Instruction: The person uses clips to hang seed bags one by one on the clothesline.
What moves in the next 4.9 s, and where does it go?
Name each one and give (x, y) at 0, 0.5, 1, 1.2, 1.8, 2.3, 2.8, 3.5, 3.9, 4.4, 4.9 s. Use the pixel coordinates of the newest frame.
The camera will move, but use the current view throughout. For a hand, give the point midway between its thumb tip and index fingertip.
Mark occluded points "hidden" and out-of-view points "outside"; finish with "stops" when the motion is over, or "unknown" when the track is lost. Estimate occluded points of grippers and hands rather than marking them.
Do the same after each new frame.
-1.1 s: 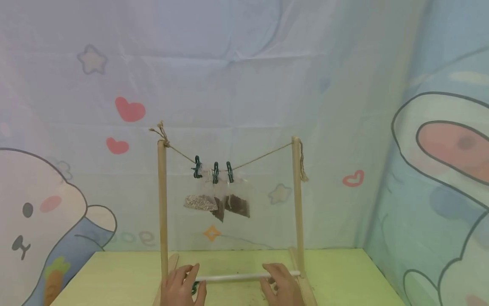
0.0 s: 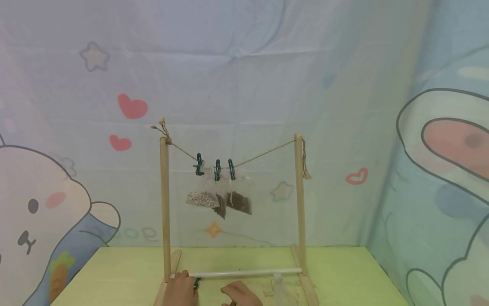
green plastic clip: (197, 284) (198, 287) (208, 281) (222, 274) (239, 279) (236, 285) (231, 282) (224, 284) (227, 287) (237, 275) (248, 208)
clear bag of dark seeds: (283, 292) (283, 292) (283, 292) (283, 292) (283, 292) (283, 292) (283, 292) (283, 292) (279, 289) (282, 291) (281, 252)
left hand: (204, 278) (203, 275) (217, 280) (231, 277) (249, 279) (240, 268) (237, 265) (233, 265) (235, 268) (246, 256) (256, 198)
right hand: (229, 287) (227, 293) (237, 281) (243, 269) (246, 269) (243, 272) (250, 269) (287, 274) (283, 281) (290, 283) (287, 223)

